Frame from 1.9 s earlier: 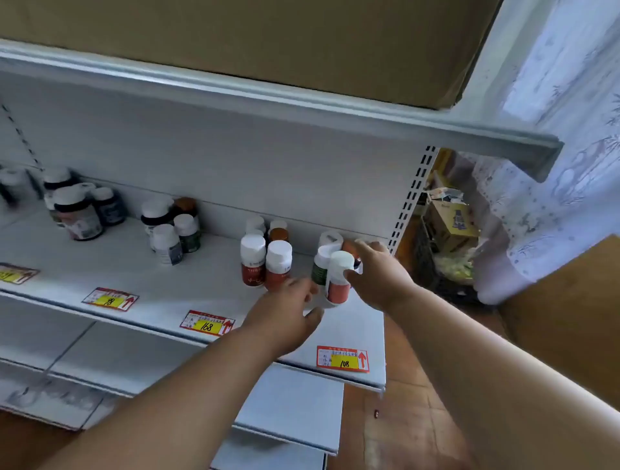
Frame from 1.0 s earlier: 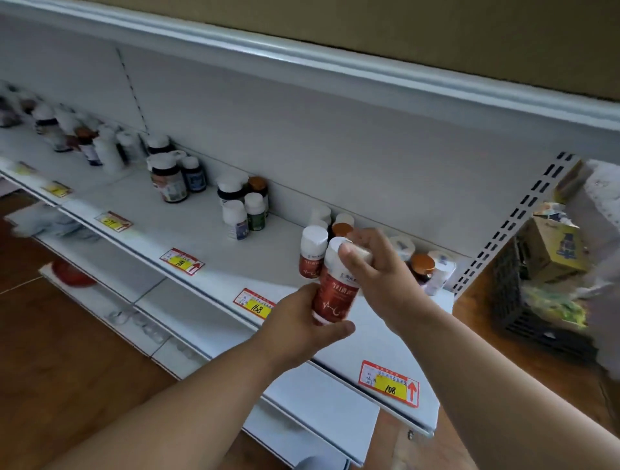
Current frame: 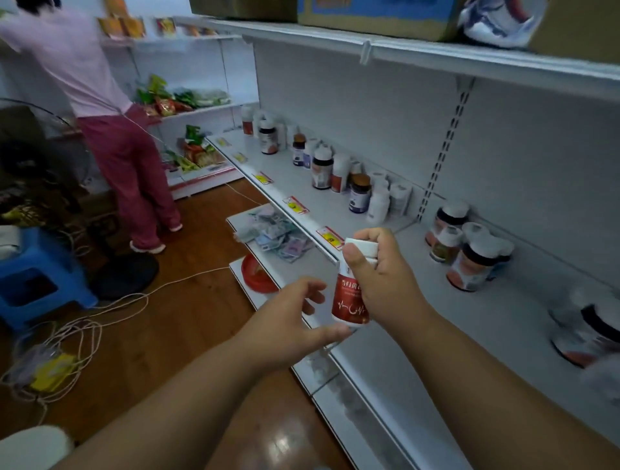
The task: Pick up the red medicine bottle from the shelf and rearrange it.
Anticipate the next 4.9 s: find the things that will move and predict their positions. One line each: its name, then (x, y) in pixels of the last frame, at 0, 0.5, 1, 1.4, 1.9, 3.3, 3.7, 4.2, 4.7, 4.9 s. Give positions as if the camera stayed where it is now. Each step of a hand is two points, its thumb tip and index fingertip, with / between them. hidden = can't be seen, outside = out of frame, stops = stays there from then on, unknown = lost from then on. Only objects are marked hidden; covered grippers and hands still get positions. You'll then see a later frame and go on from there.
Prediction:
red-label bottle with white cap: (355, 282) (262, 199) (284, 164) (289, 166) (278, 152) hidden hidden hidden hidden hidden
left hand: (352, 327)/(330, 278) (252, 221)/(257, 206) (281, 193)/(290, 177) (294, 187)/(294, 186) (280, 181)/(286, 173) outside outside outside outside outside
right hand: (346, 244)/(353, 241) (262, 182)/(271, 180) (289, 162)/(299, 154) (286, 166)/(301, 160) (281, 155)/(301, 152) outside outside outside outside outside

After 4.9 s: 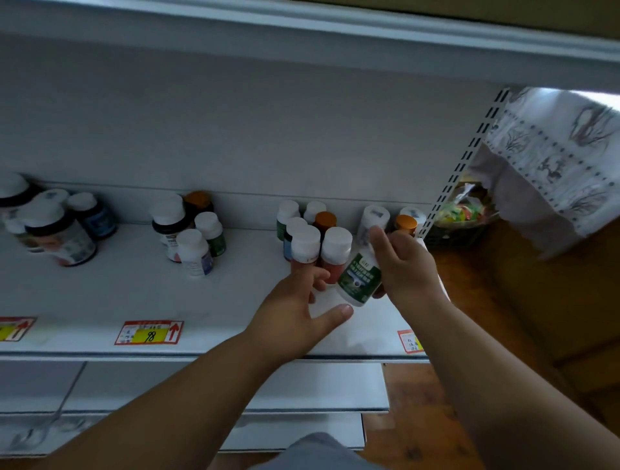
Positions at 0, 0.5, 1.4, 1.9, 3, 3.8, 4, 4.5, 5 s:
green-label bottle with white cap: (361, 275) (268, 291) (244, 304) (244, 304) (244, 304) (244, 304) (240, 300) (230, 289) (255, 296)
brown bottle with orange cap and purple label: (405, 228) (405, 228) (405, 228) (396, 240) (134, 270) (113, 292) stops
left hand: (346, 305)/(331, 274) (259, 332)/(243, 282) (254, 305)/(232, 262) (361, 289)/(342, 253) (110, 300)/(118, 258) (133, 319)/(120, 299) (126, 327)/(114, 303) (176, 333)/(180, 301) (267, 315)/(250, 310)
right hand: (372, 228)/(373, 252) (250, 284)/(258, 264) (296, 268)/(307, 259) (395, 235)/(403, 214) (124, 239)/(122, 224) (91, 288)/(99, 270) (133, 271)/(144, 258) (211, 268)/(211, 261) (246, 299)/(246, 277)

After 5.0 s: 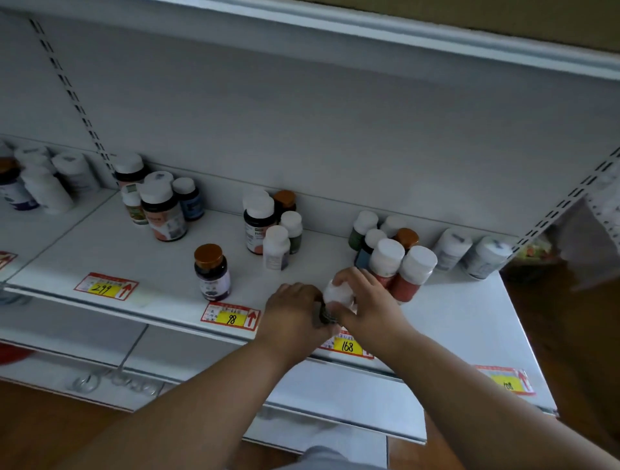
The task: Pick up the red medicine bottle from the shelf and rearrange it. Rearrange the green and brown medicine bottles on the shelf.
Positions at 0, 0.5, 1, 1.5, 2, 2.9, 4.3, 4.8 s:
red-label bottle with white cap: (384, 262) (384, 262) (374, 274) (381, 230) (223, 289) outside outside outside
left hand: (342, 322)/(322, 313) (337, 327)/(321, 298) (331, 320)/(319, 288) (343, 293)/(320, 243) (215, 349)/(194, 293) outside outside outside
right hand: (329, 303)/(332, 281) (324, 302)/(325, 280) (370, 270)/(372, 242) (394, 193)/(403, 183) (182, 249)/(193, 245) outside outside outside

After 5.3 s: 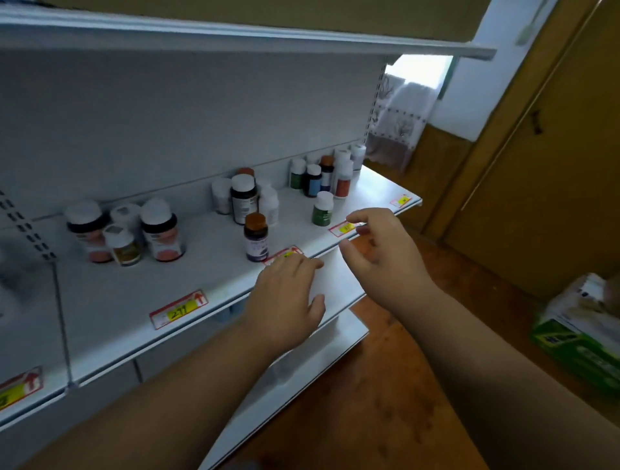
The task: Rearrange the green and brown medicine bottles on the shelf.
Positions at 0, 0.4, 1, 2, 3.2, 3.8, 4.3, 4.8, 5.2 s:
red-label bottle with white cap: (342, 179) (342, 179) (347, 175) (220, 280) outside outside outside hidden hidden
left hand: (321, 295)/(319, 265) (357, 216)/(356, 198) (358, 173)/(348, 160) (244, 310)/(182, 305) outside outside outside (354, 268)/(346, 241) (384, 196)/(378, 184)
right hand: (342, 239)/(347, 214) (365, 178)/(368, 163) (352, 170)/(346, 159) (191, 263)/(177, 250) outside outside (71, 303)/(62, 258) (358, 214)/(360, 190) (384, 168)/(385, 155)

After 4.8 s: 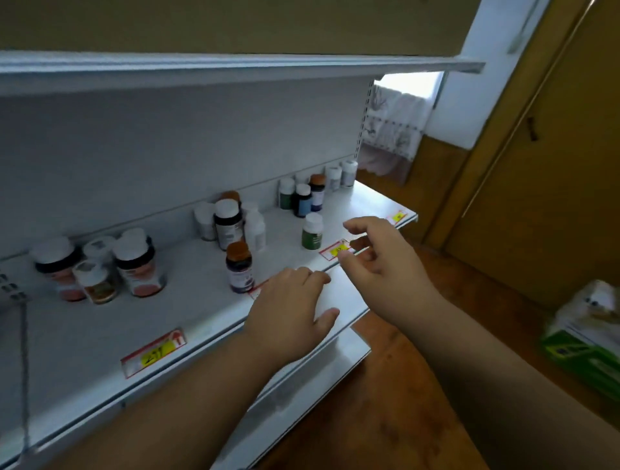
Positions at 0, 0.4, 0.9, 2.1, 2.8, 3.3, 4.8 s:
brown bottle with orange cap and purple label: (317, 193) (317, 193) (317, 193) (295, 204) (261, 255) hidden hidden
blue-label dark bottle with white cap: (302, 201) (302, 201) (302, 201) (302, 201) (302, 201) (301, 204) outside
left hand: (341, 305)/(332, 274) (374, 219)/(368, 205) (329, 190)/(325, 183) (300, 221)/(269, 202) (252, 263)/(243, 234) (294, 209)/(281, 189) outside
right hand: (341, 248)/(343, 220) (372, 190)/(373, 176) (334, 183)/(322, 166) (284, 175)/(283, 172) (255, 251)/(245, 233) (300, 181)/(295, 173) outside

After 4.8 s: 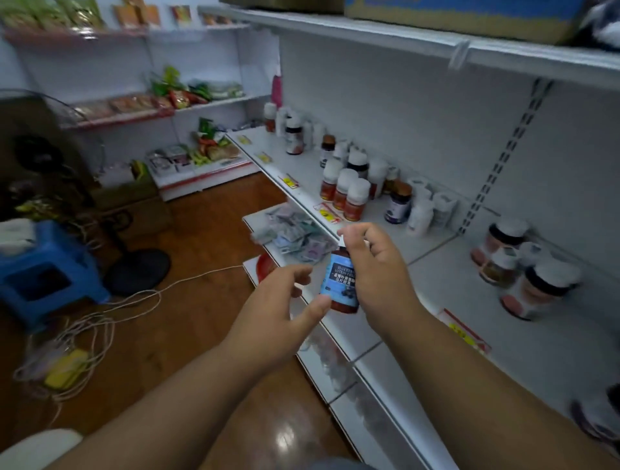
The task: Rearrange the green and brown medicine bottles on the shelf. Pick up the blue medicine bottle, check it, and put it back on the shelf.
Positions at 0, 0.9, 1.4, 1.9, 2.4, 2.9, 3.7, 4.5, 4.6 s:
blue-label dark bottle with white cap: (342, 277) (235, 149) (264, 130) (263, 134) (257, 126) (248, 118) hidden hidden hidden
left hand: (326, 289)/(313, 261) (226, 142)/(228, 142) (256, 138)/(260, 130) (260, 147)/(270, 140) (256, 145)/(266, 141) (248, 162)/(262, 159) (351, 412)/(390, 431) outside outside
right hand: (341, 228)/(337, 244) (234, 130)/(235, 128) (262, 124)/(269, 117) (261, 134)/(270, 128) (258, 131)/(269, 124) (257, 139)/(267, 137) (376, 417)/(415, 431) unknown

